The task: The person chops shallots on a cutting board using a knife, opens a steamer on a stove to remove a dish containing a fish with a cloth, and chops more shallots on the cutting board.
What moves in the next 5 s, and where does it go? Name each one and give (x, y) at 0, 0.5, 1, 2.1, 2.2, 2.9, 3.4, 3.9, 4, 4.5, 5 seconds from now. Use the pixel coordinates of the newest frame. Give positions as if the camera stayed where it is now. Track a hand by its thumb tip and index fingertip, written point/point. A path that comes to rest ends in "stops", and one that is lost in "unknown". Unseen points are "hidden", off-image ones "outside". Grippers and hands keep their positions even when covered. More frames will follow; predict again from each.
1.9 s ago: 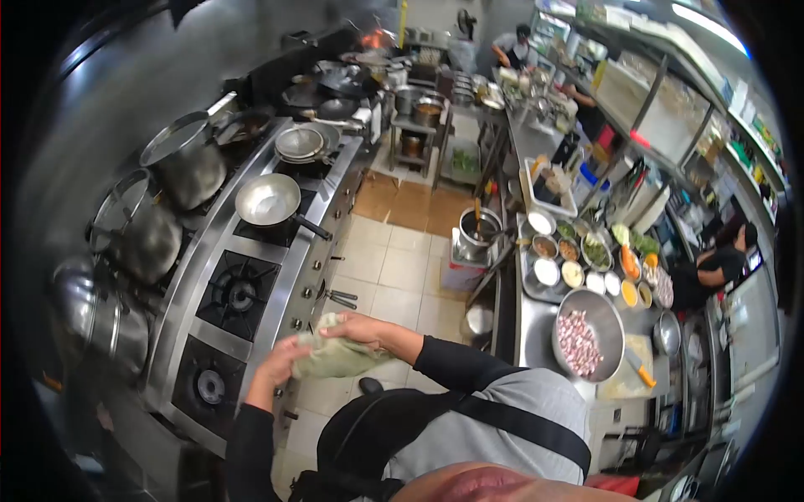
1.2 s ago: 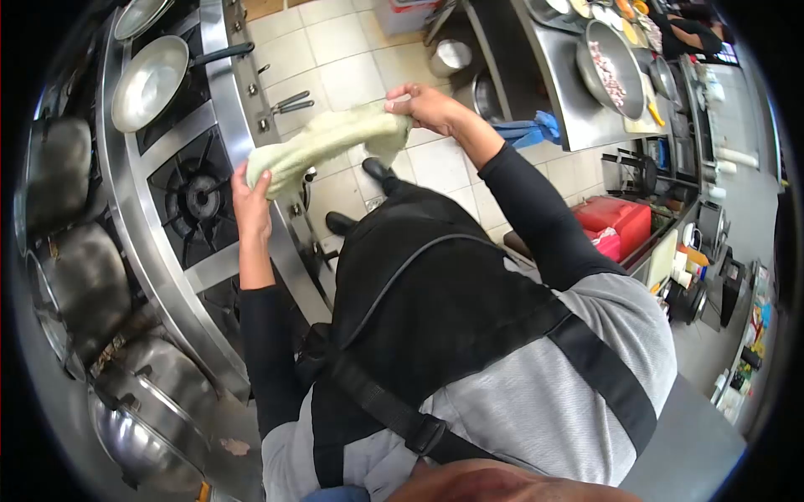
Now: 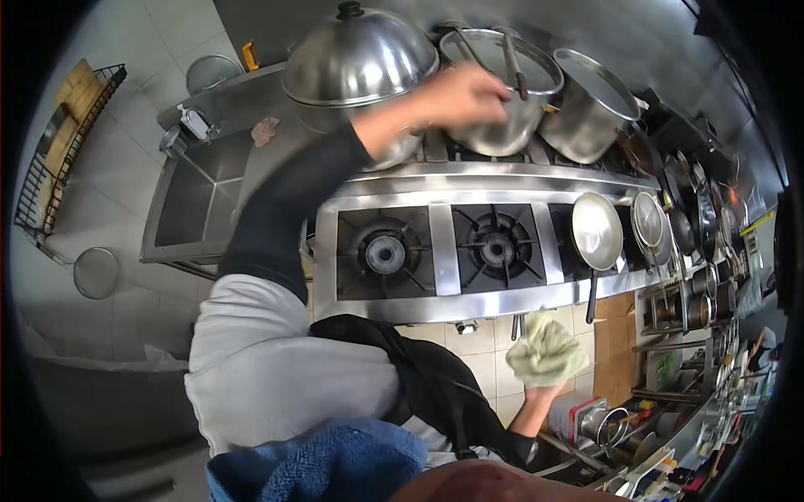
pale green cloth: (545, 351) (503, 178) (442, 49) (437, 22) (483, 28) (591, 332) (582, 422) (509, 482) (507, 480) (537, 481) outside
domed steel steamer lid: (358, 56) (321, 56) (285, 57) (272, 39) (289, 29) (353, 53) (378, 76) stops
steel dish with fish: hidden hidden (357, 78) (383, 33) (419, 36) (541, 294) (568, 387) (533, 475) (533, 483) (551, 493) hidden

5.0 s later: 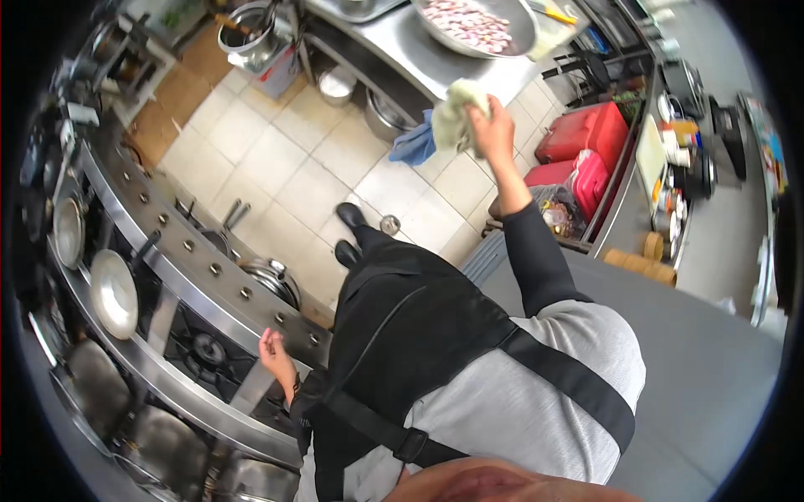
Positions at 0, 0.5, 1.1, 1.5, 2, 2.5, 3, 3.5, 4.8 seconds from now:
pale green cloth: (457, 115) (531, 105) (650, 226) hidden hidden hidden hidden hidden hidden
yellow-handled knife: (550, 11) (550, 11) (550, 11) (550, 11) (529, 6) (537, 5) (544, 4) (541, 3) (536, 9)
peeled shallot: hidden hidden hidden hidden hidden hidden outside (535, 16) (527, 24)
left hand: (273, 334)/(266, 328) (288, 259)/(284, 250) (570, 11)/(570, 2) outside (478, 9)/(465, 4) (477, 11)/(469, 11) outside (555, 14)/(552, 7) (548, 20)/(546, 17)
right hand: (460, 110)/(466, 100) (535, 94)/(532, 89) (642, 192)/(650, 199) (611, 73)/(610, 66) (556, 22)/(557, 13) (561, 17)/(555, 8) (566, 16)/(561, 9) (567, 16)/(561, 11) (562, 17)/(557, 16)

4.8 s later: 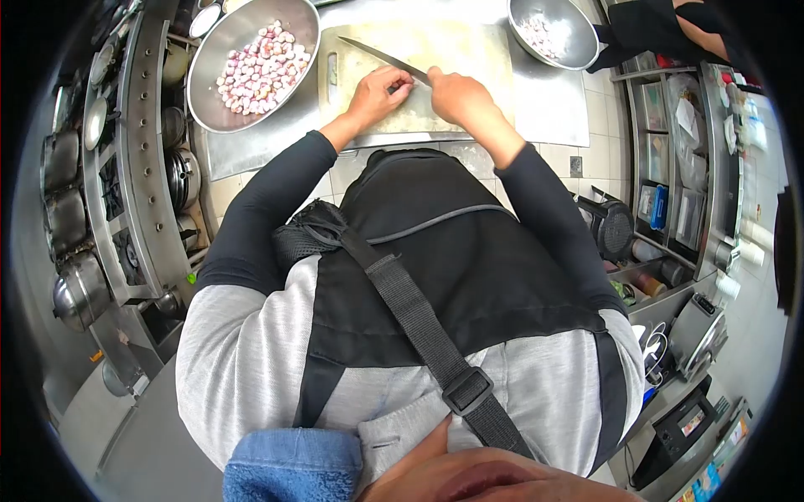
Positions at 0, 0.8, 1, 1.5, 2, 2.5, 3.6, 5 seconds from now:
yellow-handled knife: (396, 63) (399, 58) (396, 61) (391, 61) (396, 64) (388, 93) (401, 68) (385, 62)
peeled shallot: (404, 85) (410, 83) (412, 83) (410, 84) (410, 86) (426, 71) stops
left hand: (408, 87)/(409, 81) (409, 86)/(411, 81) (410, 85)/(410, 81) (407, 85)/(407, 81) (404, 87)/(406, 82) (269, 79)/(272, 68) (407, 91)/(410, 87) (402, 93)/(405, 88)
right hand: (439, 89)/(440, 87) (445, 88)/(442, 81) (440, 89)/(439, 84) (436, 89)/(436, 84) (435, 93)/(437, 87) (425, 115)/(434, 109) (443, 99)/(440, 93) (427, 93)/(430, 87)

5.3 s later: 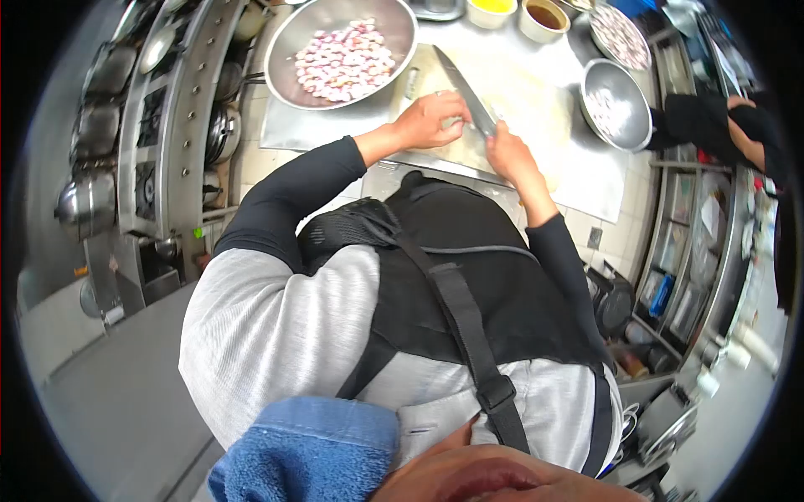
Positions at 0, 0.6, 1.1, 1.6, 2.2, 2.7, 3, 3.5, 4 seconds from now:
yellow-handled knife: (469, 99) (455, 117) (498, 113) (477, 101) (469, 94) (475, 96) (472, 93) (475, 100) (476, 100)
peeled shallot: hidden hidden (401, 39) (482, 123) stops
left hand: (457, 118)/(465, 114) (361, 66)/(362, 60) (414, 47)/(411, 37) (476, 126)/(480, 122) stops
right hand: (493, 139)/(498, 133) (481, 155)/(487, 147) (516, 146)/(522, 144) (507, 145)/(507, 138) (499, 135)/(502, 126) stops

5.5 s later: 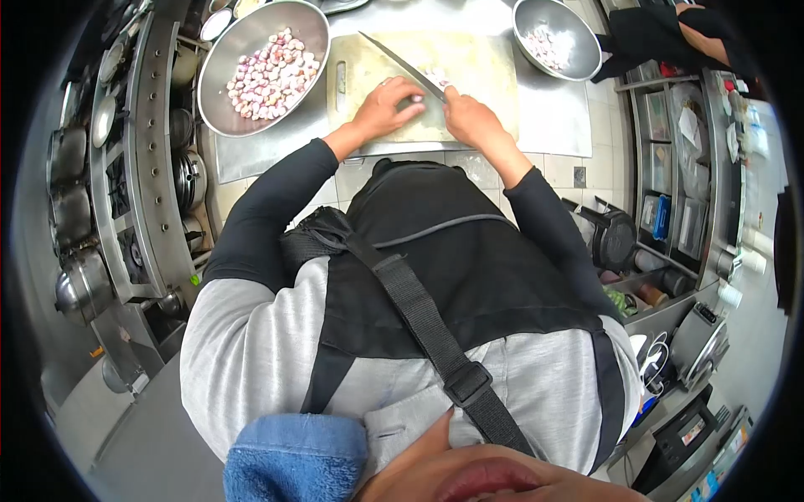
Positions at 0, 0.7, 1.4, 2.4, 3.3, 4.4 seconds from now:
yellow-handled knife: (411, 70) (404, 79) (397, 70) (395, 73) (391, 95) (399, 73)
left hand: (418, 103)/(418, 95) (412, 100)/(414, 96) (413, 101)/(416, 95) (412, 100)/(413, 96) (289, 58)/(296, 51) (416, 98)/(416, 93)
right hand: (451, 110)/(454, 101) (444, 109)/(443, 102) (442, 101)/(444, 93) (440, 105)/(440, 98) (426, 125)/(432, 116) (445, 103)/(445, 99)

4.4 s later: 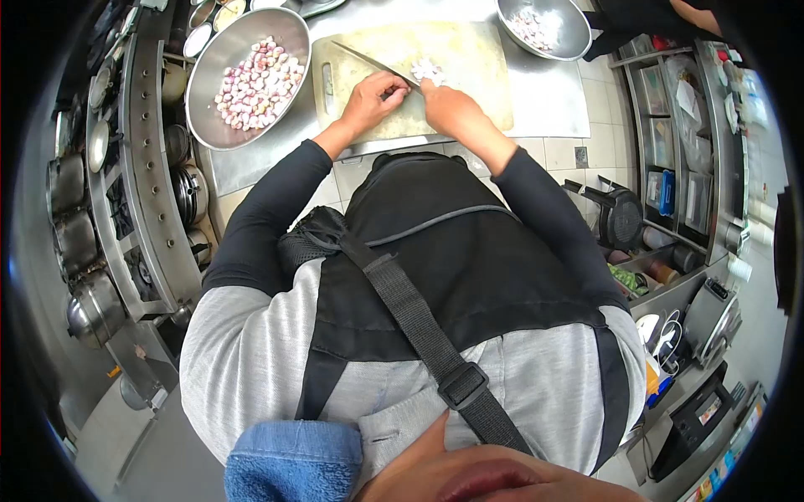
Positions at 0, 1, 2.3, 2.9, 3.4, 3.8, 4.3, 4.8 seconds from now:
yellow-handled knife: (384, 69) (397, 65) (384, 64) (384, 63) (397, 86) (409, 75) (395, 74) (379, 71)
peeled shallot: hidden hidden hidden hidden hidden (279, 44) (404, 93) (406, 92)
left hand: (404, 92)/(404, 87) (406, 89)/(406, 83) (403, 90)/(403, 86) (398, 95)/(400, 90) (256, 86)/(261, 78) (290, 48)/(289, 40) (400, 101)/(400, 92) (404, 97)/(401, 93)
right hand: (434, 95)/(433, 91) (441, 93)/(440, 86) (432, 93)/(430, 85) (429, 91)/(427, 83) (437, 112)/(443, 104) (443, 105)/(449, 95) (437, 102)/(439, 94) (430, 97)/(428, 89)

